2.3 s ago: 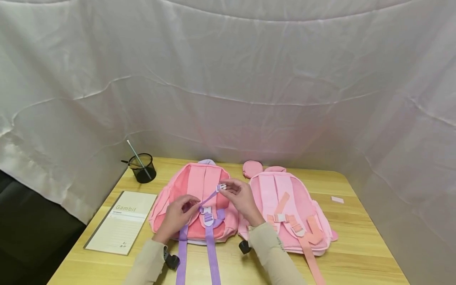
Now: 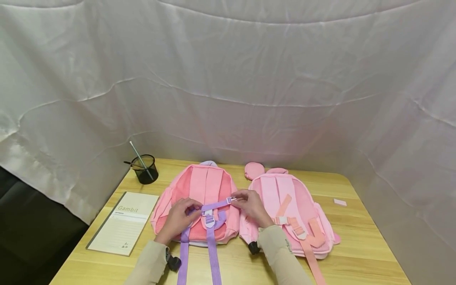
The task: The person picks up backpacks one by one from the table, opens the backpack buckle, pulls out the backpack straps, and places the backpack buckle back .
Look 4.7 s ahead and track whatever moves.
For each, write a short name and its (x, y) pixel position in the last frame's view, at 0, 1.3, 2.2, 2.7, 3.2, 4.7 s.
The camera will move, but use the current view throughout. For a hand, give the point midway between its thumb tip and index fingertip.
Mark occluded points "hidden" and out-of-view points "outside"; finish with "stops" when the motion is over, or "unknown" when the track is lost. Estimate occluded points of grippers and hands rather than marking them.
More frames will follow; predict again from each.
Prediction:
left hand: (203, 210) (203, 210) (208, 205) (263, 215) (280, 219) (280, 219)
right hand: (232, 200) (232, 200) (245, 197) (286, 203) (286, 219) (284, 222)

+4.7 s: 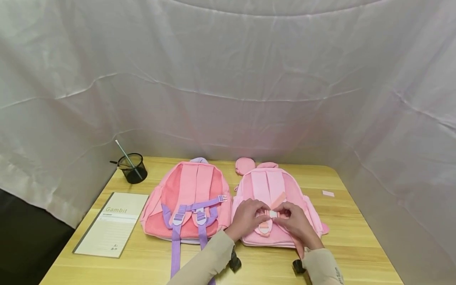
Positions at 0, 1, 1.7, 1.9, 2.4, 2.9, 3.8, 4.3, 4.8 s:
right hand: (275, 216) (277, 217) (278, 214) (278, 213) (278, 212) (277, 212) (278, 212) (278, 211) (285, 211)

